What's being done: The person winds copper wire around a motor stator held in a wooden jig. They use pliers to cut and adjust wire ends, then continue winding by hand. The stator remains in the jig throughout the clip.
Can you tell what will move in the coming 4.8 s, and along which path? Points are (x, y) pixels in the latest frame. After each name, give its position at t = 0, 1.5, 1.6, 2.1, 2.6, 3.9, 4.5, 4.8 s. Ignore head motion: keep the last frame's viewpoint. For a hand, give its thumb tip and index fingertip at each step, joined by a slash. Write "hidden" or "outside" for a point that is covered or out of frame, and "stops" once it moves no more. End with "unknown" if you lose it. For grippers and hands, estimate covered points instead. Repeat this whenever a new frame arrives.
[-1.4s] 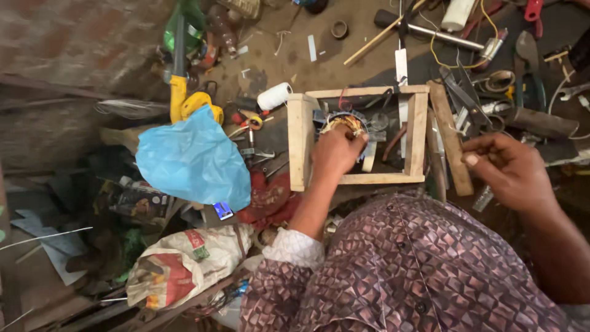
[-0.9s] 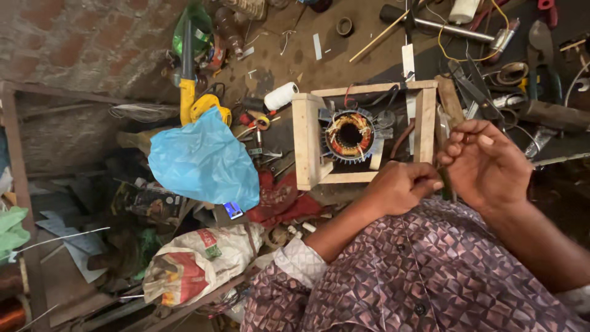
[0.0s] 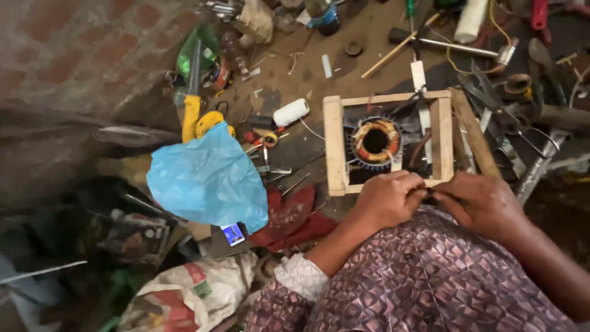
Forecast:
left hand: (424, 192)/(420, 188) (369, 190)/(366, 189) (373, 193)/(368, 192) (375, 194)/(369, 193) (380, 189)/(374, 187) (377, 183)/(371, 182) (376, 184)/(371, 182) (357, 144)/(330, 112)
right hand: (436, 200)/(438, 191) (411, 177)/(424, 171) (397, 167)/(412, 159) (496, 97)/(521, 75) (389, 134)/(390, 116) (390, 128)/(395, 122) (389, 129)/(391, 119) (442, 135)/(451, 124)

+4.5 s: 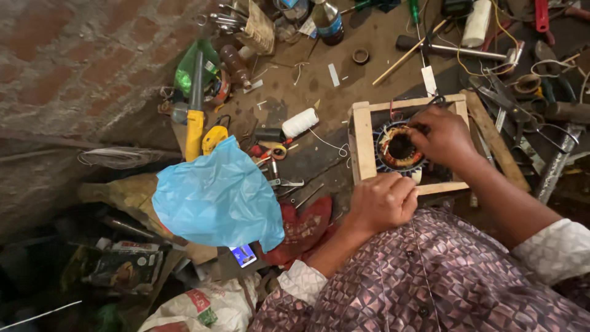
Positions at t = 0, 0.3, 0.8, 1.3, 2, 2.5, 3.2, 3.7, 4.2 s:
wooden jig with motor stator: (408, 148) (408, 148) (404, 150) (397, 150) (343, 151) (339, 151) (354, 172) stops
roll of cream masking tape: (417, 176) (417, 176) (417, 176) (417, 176) (417, 176) (417, 176) (417, 176) (417, 176) (426, 147)
left hand: (417, 190)/(412, 188) (394, 150)/(366, 118) (364, 150)/(333, 113) (344, 151)/(318, 113) (286, 159)/(280, 156) (303, 158)/(300, 153) (317, 157)/(308, 145) (323, 173)/(316, 164) (328, 199)/(322, 193)
right hand: (411, 134)/(413, 123) (463, 136)/(470, 125) (455, 165)/(470, 149) (451, 170)/(474, 149) (370, 162)/(371, 147) (339, 178)/(341, 153) (349, 189)/(347, 171) (418, 168)/(438, 152) (424, 166)/(437, 147)

